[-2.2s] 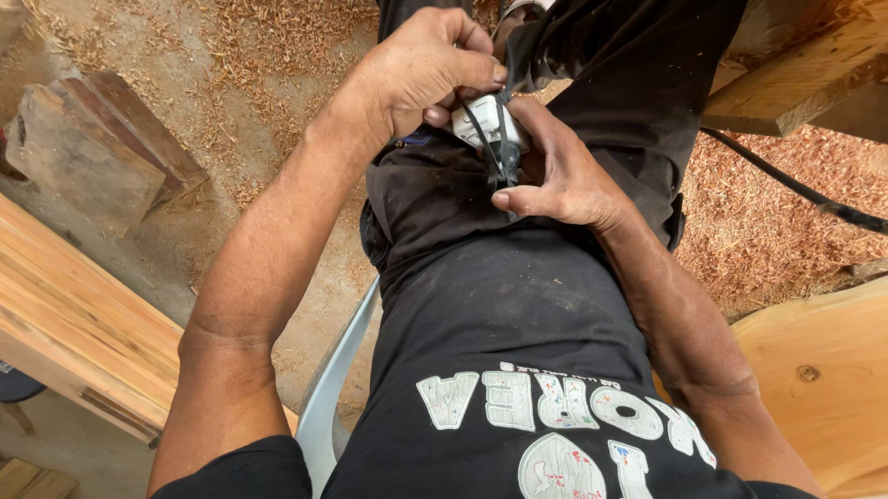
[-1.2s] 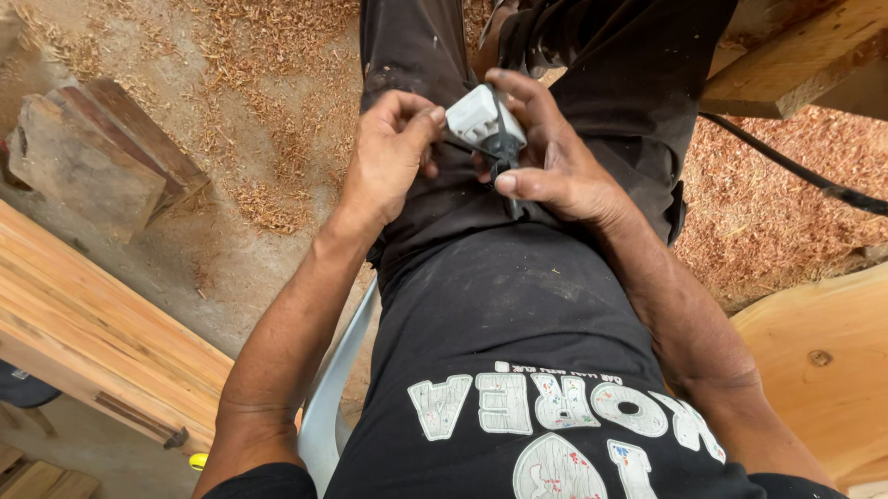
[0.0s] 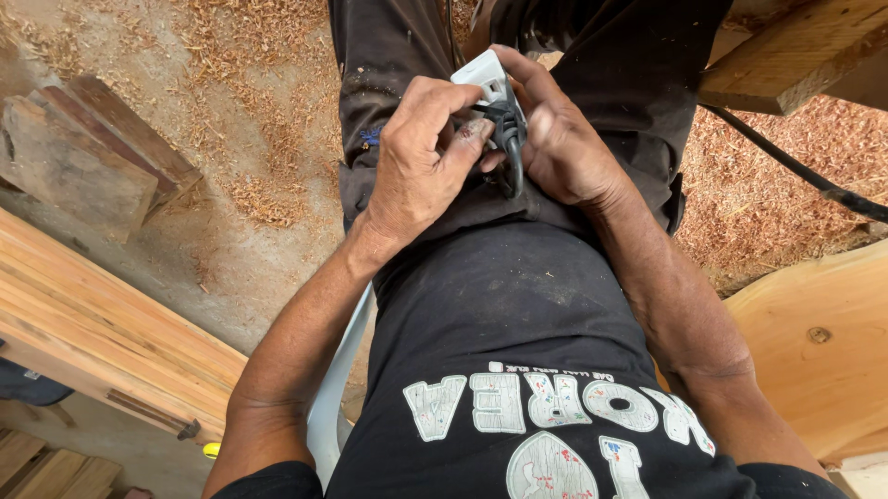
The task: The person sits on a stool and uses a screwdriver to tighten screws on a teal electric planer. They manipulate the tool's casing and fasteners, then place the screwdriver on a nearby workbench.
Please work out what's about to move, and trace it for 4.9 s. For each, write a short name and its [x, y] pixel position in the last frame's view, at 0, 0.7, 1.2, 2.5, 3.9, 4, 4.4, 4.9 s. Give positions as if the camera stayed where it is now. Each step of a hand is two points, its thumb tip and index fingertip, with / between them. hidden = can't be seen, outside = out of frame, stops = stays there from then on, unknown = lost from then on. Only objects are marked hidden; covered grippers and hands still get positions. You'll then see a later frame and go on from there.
white power socket with black plug and cord: [488, 91] [490, 92] [490, 89] outside outside stops
left hand: [486, 127]/[482, 101] [484, 130]/[488, 101] [480, 133]/[480, 104] outside unknown
right hand: [543, 120]/[498, 47] [524, 107]/[499, 54] [526, 101]/[504, 62] [553, 193]/[568, 152] [763, 323]/[804, 271] [768, 306]/[803, 259] [767, 263]/outside outside

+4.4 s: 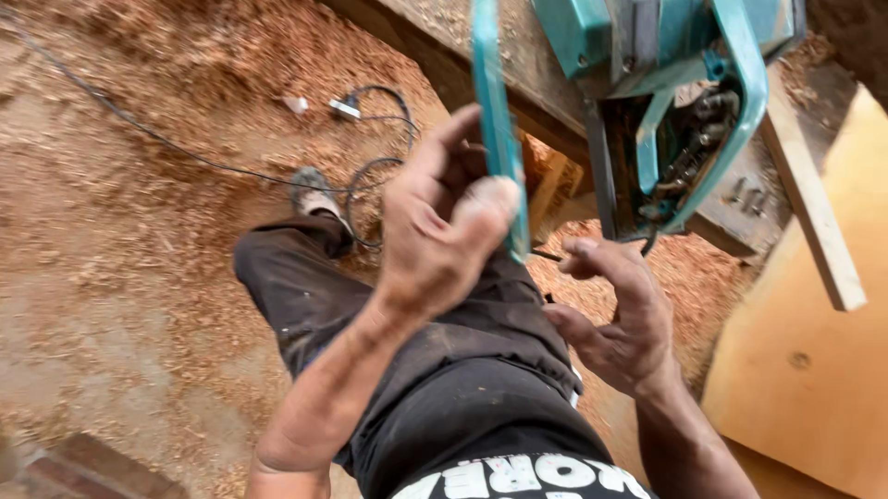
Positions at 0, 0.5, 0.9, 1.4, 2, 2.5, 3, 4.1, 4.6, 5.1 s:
teal plastic handle cover: [499, 132] [653, 185] [656, 206] [667, 190] [668, 137] [686, 113] [690, 106] [701, 114] [704, 118] [710, 123]
left hand: [502, 189]/[490, 114] [733, 262]/[681, 159] [732, 268]/[699, 186] [719, 269]/[700, 159] [693, 230]/[666, 122] [696, 212]/[671, 117] [695, 220]/[670, 122] [661, 238]/[655, 160] [656, 236]/[655, 158] [649, 247]/[651, 163]
right hand: [554, 314]/[590, 254] [689, 293]/[723, 275] [708, 312]/[732, 312] [640, 289]/[689, 275] [736, 250]/[766, 218] [701, 180]/[768, 114] [692, 150]/[750, 110] [694, 152]/[748, 110] [658, 149]/[723, 91] [674, 157]/[733, 117]

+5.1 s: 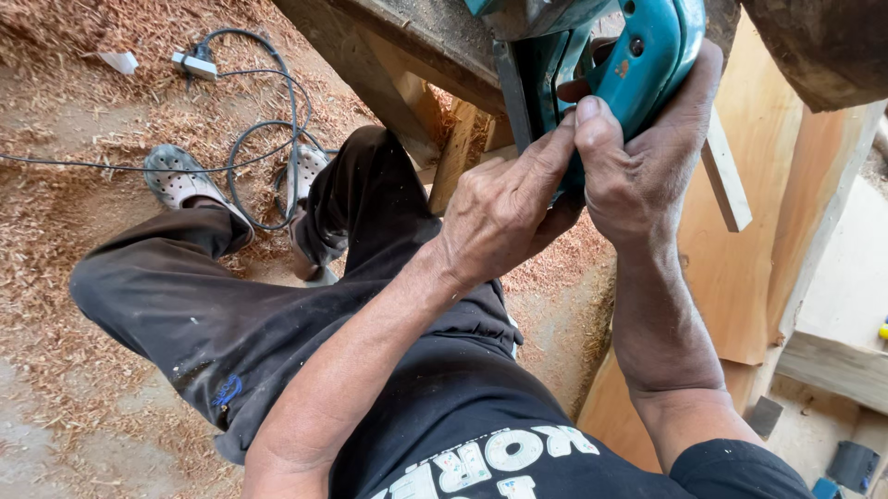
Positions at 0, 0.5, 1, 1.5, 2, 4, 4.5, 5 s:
teal plastic handle cover: [645, 67] [640, 57] [647, 57] [643, 62] [624, 90] [563, 174] stops
left hand: [575, 201]/[573, 112] [562, 182]/[560, 113] [530, 151]/[550, 75] [528, 111]/[550, 52] [549, 188]/[542, 122] unknown
right hand: [594, 102]/[650, 51] [594, 107]/[645, 56] [604, 79]/[661, 26] [595, 88]/[634, 28] [615, 122]/[596, 64] [556, 130]/[554, 114] [556, 138]/[553, 110] [564, 142]/[560, 131]

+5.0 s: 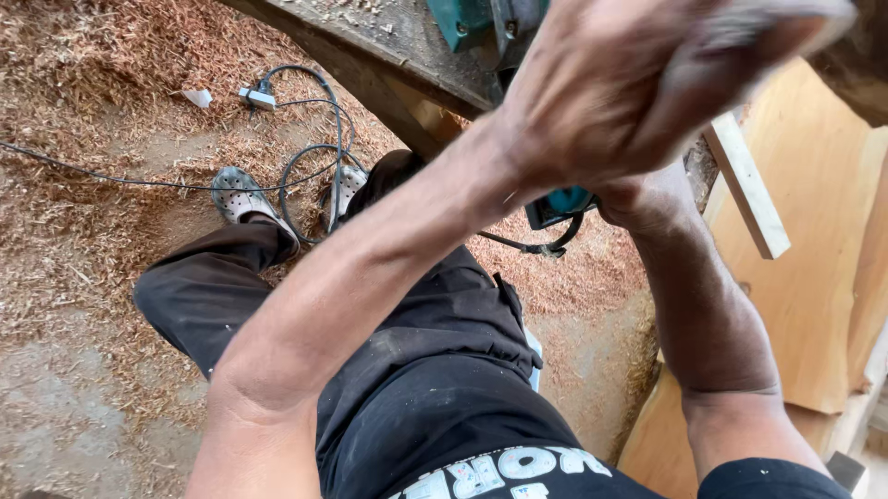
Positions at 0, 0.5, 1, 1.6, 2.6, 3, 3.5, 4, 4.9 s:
teal plastic handle cover: [566, 200] [622, 88] [635, 79] [641, 74] [633, 79] [629, 80] [641, 75] [636, 75] [623, 81]
right hand: [559, 167]/[559, 155] [564, 149]/[568, 65] [576, 138]/[587, 67] [581, 131]/[589, 75] [578, 138]/[589, 61] [569, 149]/[572, 97] [577, 140]/[586, 68] [574, 144]/[580, 68] [560, 147]/[562, 106]

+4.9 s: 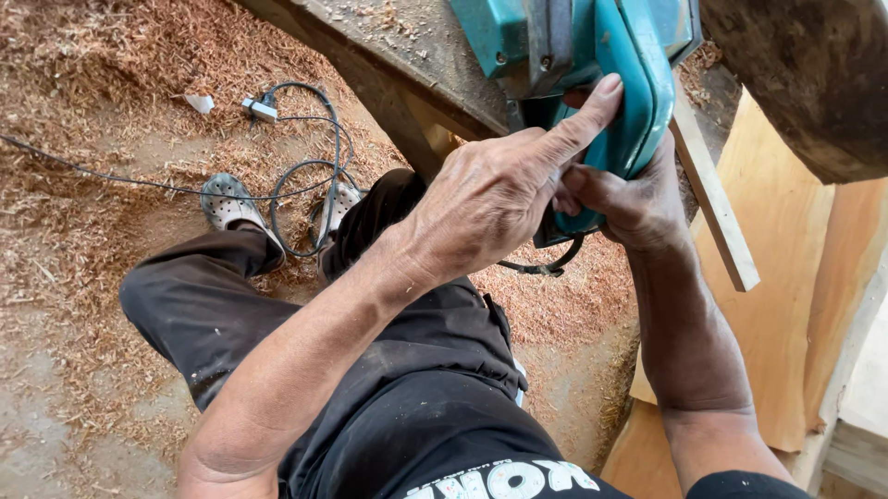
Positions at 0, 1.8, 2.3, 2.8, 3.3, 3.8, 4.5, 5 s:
teal plastic handle cover: [631, 118] [625, 124] [576, 94] [557, 93] [611, 105] [631, 117] stops
left hand: [561, 168]/[610, 76] outside [700, 222]/[707, 205] [666, 210]/[663, 206] [697, 216]/[701, 210] [621, 100]/[650, 91] [580, 99]/[595, 92] [586, 104]/[602, 90]
right hand: [571, 171]/[574, 136] [570, 175]/[575, 112] [537, 168]/[552, 97] [514, 168]/[563, 68] [572, 161]/[568, 90] [587, 168]/[579, 96] [594, 174]/[574, 136] [593, 176]/[575, 128]

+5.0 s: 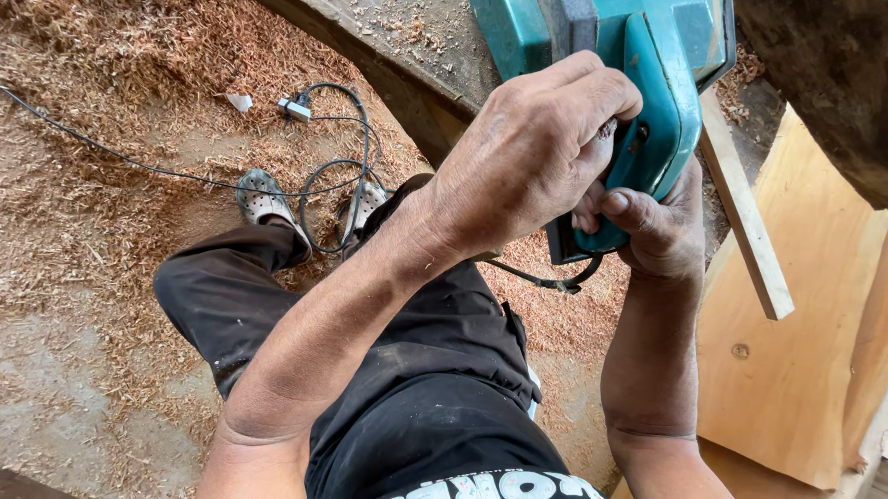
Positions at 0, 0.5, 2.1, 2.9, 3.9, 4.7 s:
screwdriver with orange wooden handle: hidden hidden hidden [289, 210] outside [408, 333]
left hand: [608, 125]/[624, 112] [631, 100]/[645, 67] outside [278, 158]/[277, 165] outside [428, 352]/[419, 320]
right hand: [611, 198]/[598, 146] [612, 197]/[601, 155] [599, 186]/[601, 128] [616, 177]/[617, 121] [609, 188]/[609, 123] [615, 182]/[617, 118]

